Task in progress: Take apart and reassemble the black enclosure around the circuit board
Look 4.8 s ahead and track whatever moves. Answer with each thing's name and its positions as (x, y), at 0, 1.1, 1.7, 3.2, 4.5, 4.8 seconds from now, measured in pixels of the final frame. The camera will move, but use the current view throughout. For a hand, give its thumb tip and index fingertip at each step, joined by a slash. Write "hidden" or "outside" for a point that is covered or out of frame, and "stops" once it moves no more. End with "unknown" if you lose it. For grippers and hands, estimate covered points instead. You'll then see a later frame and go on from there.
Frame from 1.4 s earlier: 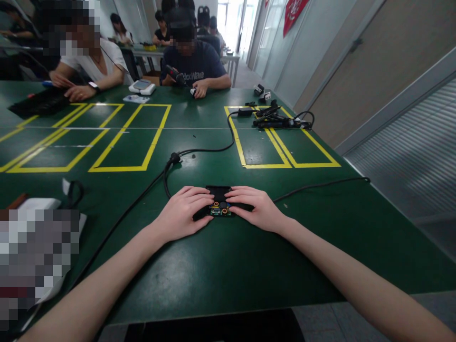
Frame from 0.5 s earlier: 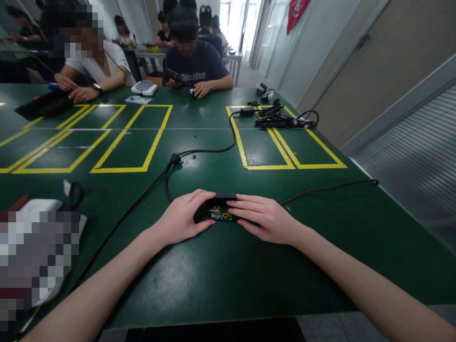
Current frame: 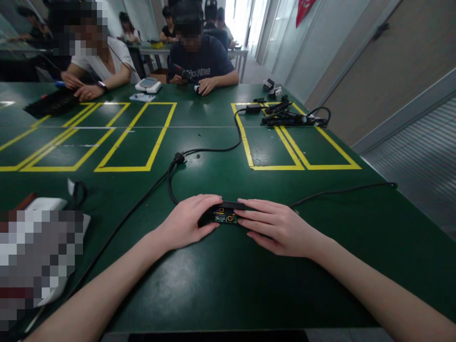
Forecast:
black enclosure lid: (229, 205) (230, 212) (226, 211) (229, 216) (341, 139) (332, 152)
black enclosure base: (227, 222) (230, 220) (226, 219) (229, 222) (333, 146) (328, 158)
left hand: (214, 224)/(221, 204) (217, 225)/(222, 216) (220, 223)/(227, 204) (224, 225)/(227, 212) (223, 227)/(239, 209) (222, 228)/(232, 213)
right hand: (248, 233)/(234, 227) (238, 223)/(231, 215) (233, 223)/(233, 217) (228, 226)/(229, 215) (333, 149)/(340, 153) (319, 157)/(330, 158)

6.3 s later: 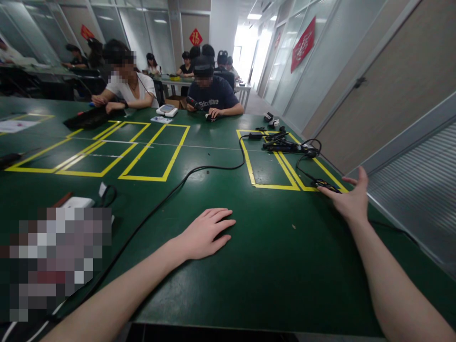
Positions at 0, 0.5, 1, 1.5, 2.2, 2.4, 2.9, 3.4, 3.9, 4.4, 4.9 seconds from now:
black enclosure lid: hidden hidden hidden (240, 209) (230, 205) (229, 204) (228, 201) (228, 206) (231, 204) stops
circuit board with power cord: (322, 184) (299, 195) (274, 208) (245, 222) (239, 224) (237, 222) (234, 223) (230, 221) (229, 219) (233, 224) (232, 228)
left hand: (227, 239)/(234, 226) (226, 238)/(235, 226) (226, 238)/(235, 226) (231, 240)/(236, 215) (228, 237)/(234, 210) (225, 236)/(231, 206) (218, 228)/(227, 213) (219, 227)/(225, 218) (214, 218)/(218, 217) (217, 221)/(219, 225) (216, 229)/(218, 231)

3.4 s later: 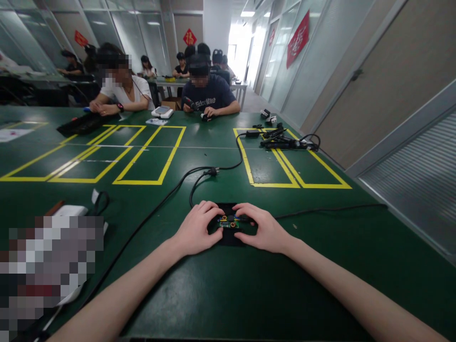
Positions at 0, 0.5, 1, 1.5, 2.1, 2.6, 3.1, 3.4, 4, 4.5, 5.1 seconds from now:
black enclosure lid: (226, 207) (229, 205) (229, 205) (229, 205) (229, 205) (229, 205) (229, 208) (230, 216) (232, 218) (231, 226) (232, 228)
circuit board with power cord: (229, 222) (228, 221) (231, 226) (231, 230) (230, 232) (230, 232) (231, 231) (230, 234) (231, 232) (230, 236) hidden
left hand: (218, 230)/(223, 220) (213, 221)/(216, 219) (215, 224)/(217, 227) (214, 231)/(217, 234) (213, 231)/(216, 236) (217, 228)/(213, 238) (222, 237)/(225, 223) (223, 245)/(229, 229) (221, 243)/(220, 230) (221, 243)/(220, 227) (221, 241)/(225, 228)
right hand: (236, 235)/(235, 223) (235, 228)/(231, 214) (245, 224)/(244, 226) (243, 231)/(238, 231) (242, 237)/(239, 236) (238, 242)/(238, 236) (239, 223)/(229, 219) (238, 224)/(234, 226) (241, 222)/(234, 217) (240, 240)/(232, 231) (236, 244)/(227, 225)

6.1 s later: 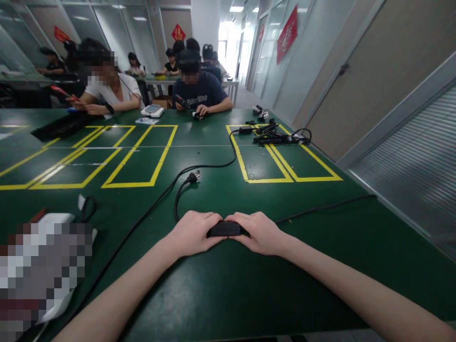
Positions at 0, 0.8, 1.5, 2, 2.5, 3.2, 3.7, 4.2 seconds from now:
black enclosure lid: (227, 227) (229, 226) (228, 225) (230, 228) (232, 229) (329, 151) (312, 172) (314, 167)
black enclosure base: (227, 233) (229, 232) (228, 231) (230, 235) (233, 235) (324, 155) (311, 176) (309, 177)
left hand: (223, 238)/(218, 229) (225, 235)/(223, 223) (226, 235)/(226, 220) stops
right hand: (227, 236)/(223, 225) (228, 236)/(224, 223) (230, 234)/(224, 222) (229, 239)/(224, 227) (230, 245)/(229, 230) (318, 159)/(335, 161) (303, 179)/(310, 176) (311, 171)/(311, 176)

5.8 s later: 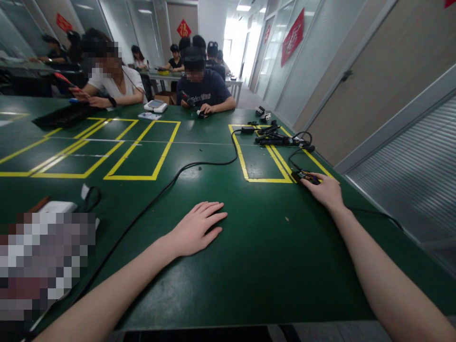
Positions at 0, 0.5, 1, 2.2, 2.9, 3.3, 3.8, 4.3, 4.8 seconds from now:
black enclosure lid: hidden (230, 203) (228, 211) (220, 199) stops
black enclosure base: (301, 181) (282, 198) (235, 241) (223, 233) (223, 233) (223, 233) (223, 233) (222, 227) (222, 226)
circuit board with power cord: (307, 177) (236, 218) (229, 227) (222, 217) (219, 213) (218, 213) (221, 221) stops
left hand: (218, 230)/(226, 218) (222, 235)/(229, 215) (223, 240)/(229, 214) (209, 231)/(223, 206) (210, 217)/(217, 206) (200, 214)/(208, 205) (199, 220)/(200, 223) (198, 223)/(198, 225) (201, 224)/(201, 226)
right hand: (295, 182)/(299, 179) (236, 227)/(228, 216) (229, 235)/(220, 220) (235, 218)/(241, 221) (235, 216)/(240, 219) (234, 214)/(240, 218) (238, 220)/(239, 223) (235, 220)/(234, 220) (238, 221)/(232, 220)

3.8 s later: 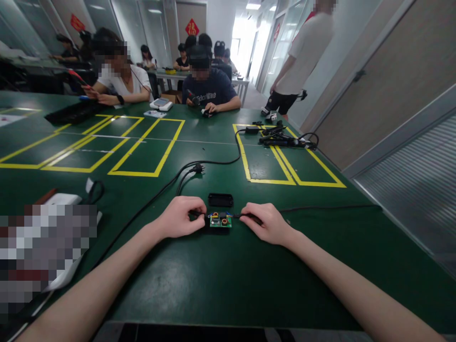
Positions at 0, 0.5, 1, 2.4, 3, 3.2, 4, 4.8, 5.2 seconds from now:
left hand: (198, 218)/(200, 221) (198, 221)/(198, 223) (200, 222)/(201, 224) (203, 219)/(204, 223) (205, 220)/(206, 224) (205, 214)/(208, 215) (209, 211)/(212, 213) (209, 212)/(211, 197) (210, 211)/(211, 204)
right hand: (238, 220)/(239, 223) (235, 220)/(235, 220) (238, 221)/(232, 219) (234, 223)/(236, 223) (235, 223)/(236, 223) (239, 213)/(233, 212) (234, 211)/(228, 213) (235, 213)/(232, 216) (235, 213)/(229, 204)

